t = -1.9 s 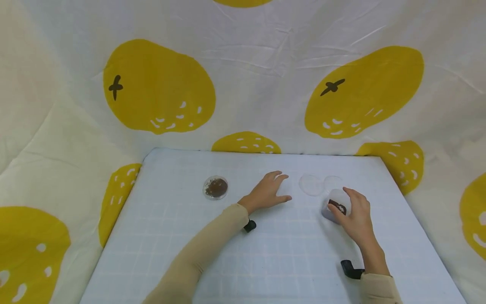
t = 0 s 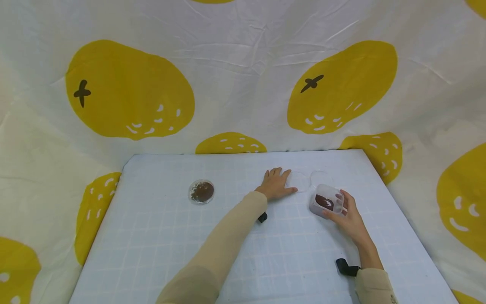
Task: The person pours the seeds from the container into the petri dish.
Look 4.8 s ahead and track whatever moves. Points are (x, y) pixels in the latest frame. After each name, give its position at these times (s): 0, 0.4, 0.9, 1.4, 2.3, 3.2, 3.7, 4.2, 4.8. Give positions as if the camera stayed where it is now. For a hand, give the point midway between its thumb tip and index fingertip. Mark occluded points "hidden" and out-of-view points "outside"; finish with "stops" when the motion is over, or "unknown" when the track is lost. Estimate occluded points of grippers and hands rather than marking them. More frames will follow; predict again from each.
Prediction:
translucent plastic seed container: (327, 201) (329, 199) (331, 194) (330, 184) (325, 177) (323, 174) (320, 174) (318, 174) (314, 173)
right hand: (335, 201) (337, 200) (337, 192) (335, 184) (329, 176) (325, 174) (322, 174) (320, 175) (318, 175)

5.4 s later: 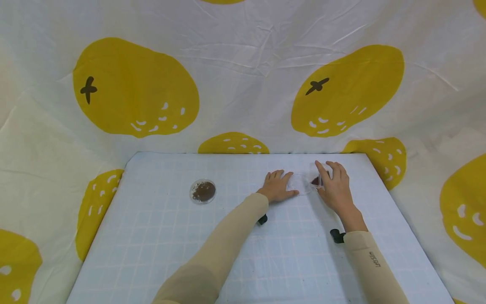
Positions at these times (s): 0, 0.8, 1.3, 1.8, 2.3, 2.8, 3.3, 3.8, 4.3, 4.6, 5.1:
translucent plastic seed container: (317, 176) (316, 176) (317, 176) (317, 175) (318, 175) (319, 175) (320, 177) (326, 178) (332, 181) (334, 182) (345, 185)

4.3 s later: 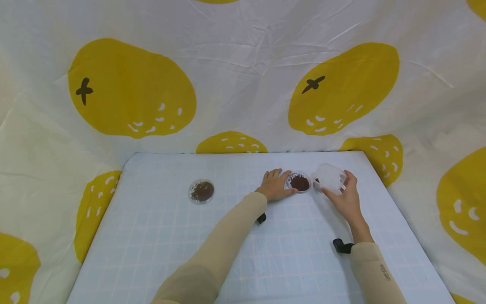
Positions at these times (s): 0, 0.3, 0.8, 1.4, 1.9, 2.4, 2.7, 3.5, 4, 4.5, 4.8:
translucent plastic seed container: (330, 179) (332, 180) (342, 183) (357, 189) (359, 192) (360, 194) stops
right hand: (336, 180) (341, 181) (352, 184) (366, 191) (370, 195) (371, 195) (372, 191) (332, 173) (325, 179) stops

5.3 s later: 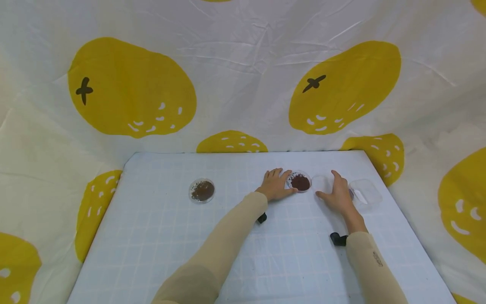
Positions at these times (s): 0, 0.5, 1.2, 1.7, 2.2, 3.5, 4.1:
clear petri dish lid: (323, 184) (324, 185) (321, 182) (316, 179) (312, 177) (301, 179) (298, 179)
right hand: (327, 182) (326, 182) (320, 177) (318, 173) (314, 171) (300, 172) (296, 174)

